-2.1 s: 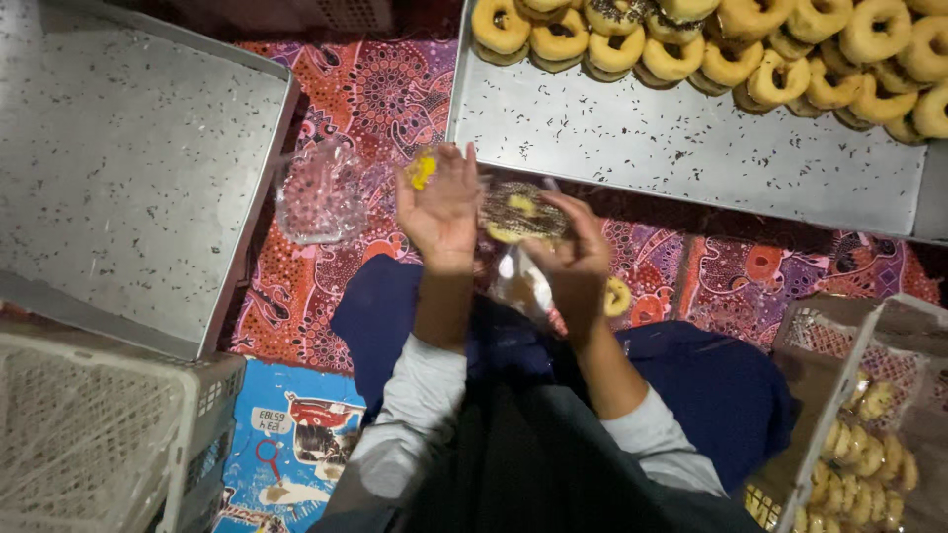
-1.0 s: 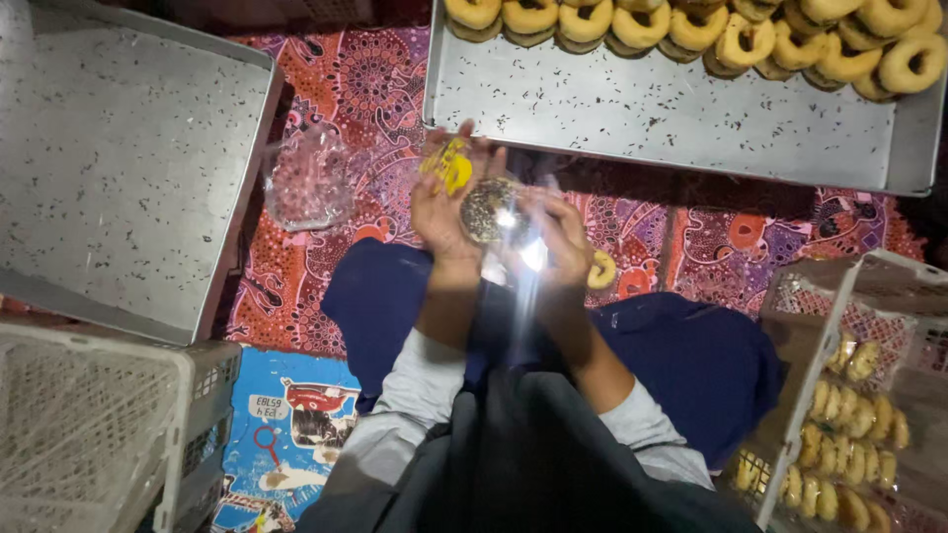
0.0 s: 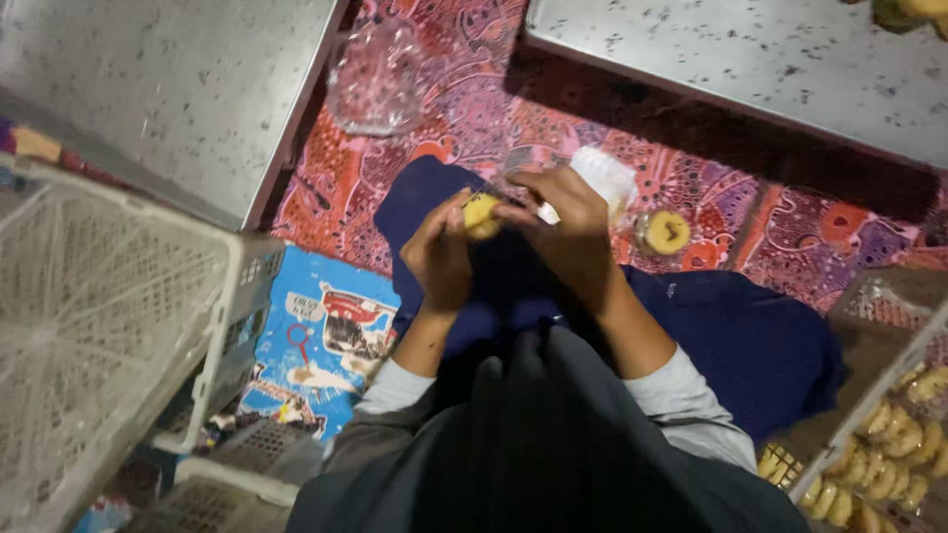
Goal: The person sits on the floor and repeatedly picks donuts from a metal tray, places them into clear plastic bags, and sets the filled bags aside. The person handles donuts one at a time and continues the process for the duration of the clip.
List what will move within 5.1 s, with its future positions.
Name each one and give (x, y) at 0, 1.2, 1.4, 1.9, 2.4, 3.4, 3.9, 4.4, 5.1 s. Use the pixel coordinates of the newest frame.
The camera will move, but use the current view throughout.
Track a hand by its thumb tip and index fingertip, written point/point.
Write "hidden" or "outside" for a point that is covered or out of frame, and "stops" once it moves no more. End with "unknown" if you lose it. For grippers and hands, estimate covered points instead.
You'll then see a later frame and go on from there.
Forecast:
chocolate sprinkle donut: (481, 216) (439, 249) (446, 240) (532, 208) (677, 232) outside hidden hidden hidden
clear plastic bag with yellow logo: (484, 212) (441, 238) (446, 237) (533, 209) (677, 232) outside hidden hidden hidden
clear plastic bag with yellow logo: hidden hidden hidden hidden hidden (626, 196) (617, 194) (667, 201) (667, 179)
left hand: (457, 212)/(461, 202) (393, 219)/(415, 211) (414, 221)/(419, 216) (509, 227)/(512, 224) (668, 248)/(672, 229) (629, 170)/(634, 165) (620, 167)/(626, 165) (659, 183)/(663, 173) (656, 121)/(663, 105)
right hand: (508, 214)/(523, 184) (467, 220)/(456, 218) (463, 202)/(451, 205) (565, 211)/(564, 199) (696, 226)/(706, 212) outside (934, 379)/outside outside (698, 160)/(693, 139)

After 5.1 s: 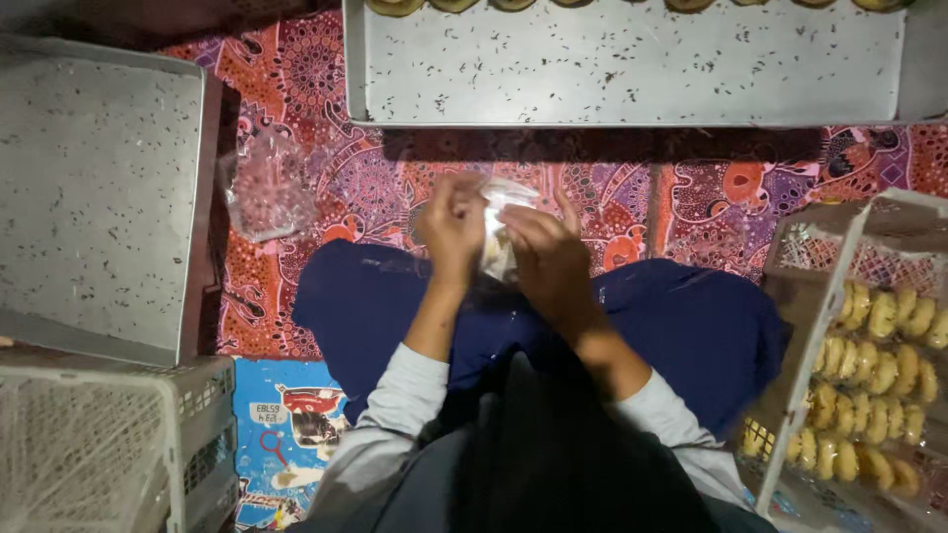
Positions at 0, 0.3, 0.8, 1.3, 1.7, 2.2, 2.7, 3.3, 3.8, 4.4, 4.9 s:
clear plastic bag with yellow logo: (496, 237) (440, 160) (327, 134) (345, 142) (369, 192) (408, 181) (401, 211) (371, 287) (355, 337) (358, 310) (344, 284)
chocolate sprinkle donut: hidden hidden hidden (369, 155) (397, 204) (420, 191) (418, 228) (370, 292) (358, 344) (363, 314) (344, 285)
left hand: (476, 187)/(473, 173) (444, 184)/(400, 148) (277, 130)/(298, 122) (306, 138)/(323, 117) (295, 149)/(319, 116) (378, 214)/(311, 182) (452, 268)/(426, 253) (416, 304)/(406, 284) (345, 315)/(352, 305) (335, 320)/(332, 309) (328, 313)/(335, 314)
right hand: (504, 219)/(494, 203) (470, 204)/(454, 180) outside (390, 188)/(391, 130) (418, 220)/(414, 171) (436, 214)/(439, 164) (434, 231)/(437, 182) (407, 290)/(392, 253) (350, 331)/(353, 323) (388, 313)/(374, 284) (378, 275)/(381, 274)

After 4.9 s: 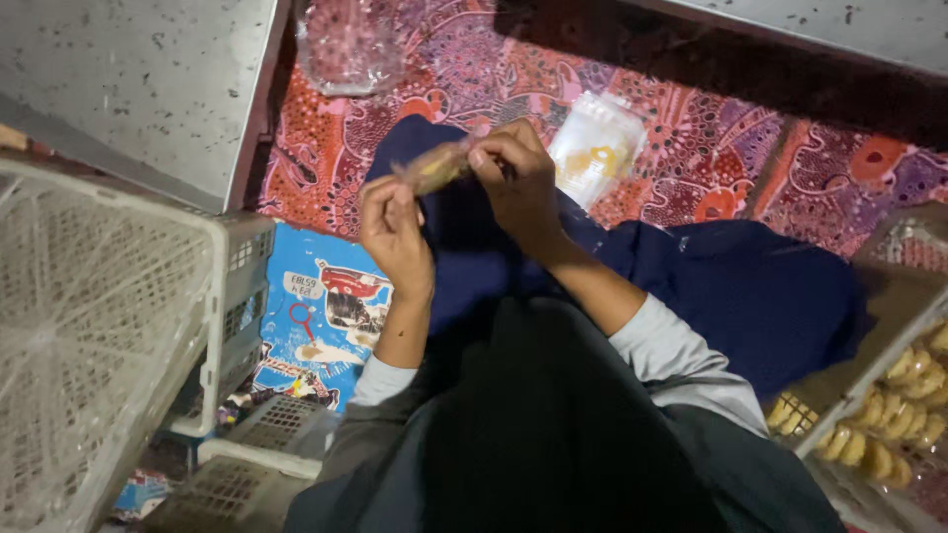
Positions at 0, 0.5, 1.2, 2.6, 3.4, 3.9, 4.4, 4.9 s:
clear plastic bag with yellow logo: (440, 166) (621, 154) (705, 187) stops
chocolate sprinkle donut: (440, 167) (621, 154) (705, 187) stops
clear plastic bag with yellow logo: hidden hidden (626, 141) outside (487, 27) (504, 108) (450, 219) (461, 209)
chocolate sprinkle donut: hidden hidden hidden outside (524, 63) (506, 110) (449, 238) (454, 226)
left hand: (411, 194)/(416, 197) (590, 153)/(586, 146) (618, 116)/(611, 92) outside (483, 41)/(524, 10) (554, 181)/(533, 151) (433, 201)/(439, 198) (432, 212)/(438, 200)
right hand: (481, 167)/(480, 167) (634, 154)/(634, 144) (636, 116)/(631, 112) outside (528, 119)/(557, 40) (533, 144)/(536, 75) (464, 222)/(471, 215) (498, 156)/(484, 121)

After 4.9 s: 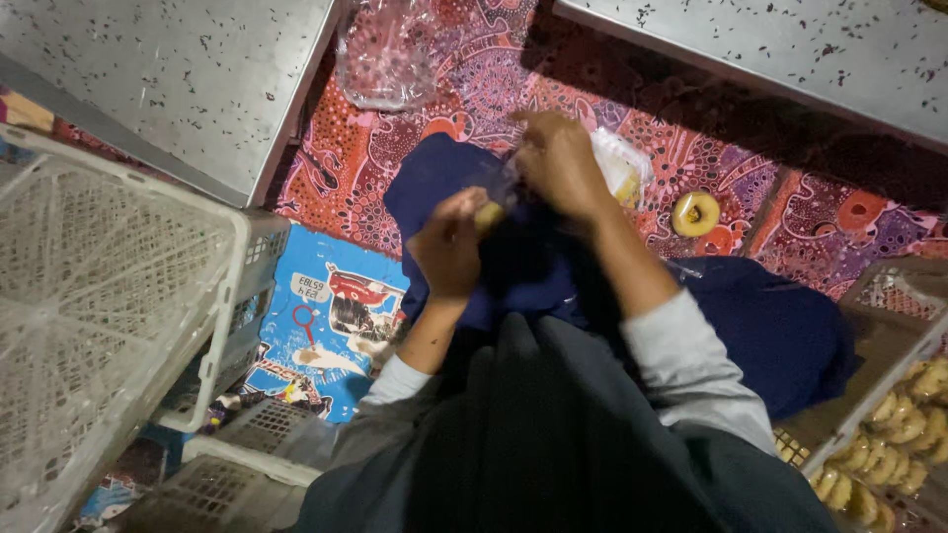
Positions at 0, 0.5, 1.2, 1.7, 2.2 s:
clear plastic bag with yellow logo: (493, 201) (485, 225) (618, 197) (674, 188) (753, 175)
chocolate sprinkle donut: (486, 216) (483, 238) (618, 197) (674, 188) (753, 175)
left hand: (460, 207)/(466, 198) (442, 202)/(459, 198) (584, 195)/(583, 186) (615, 170)/(621, 166) (604, 122)/(599, 115)
right hand: (526, 161)/(516, 128) (504, 203)/(485, 200) (628, 196)/(626, 182) (689, 168)/(727, 146) (627, 147)/(643, 119)

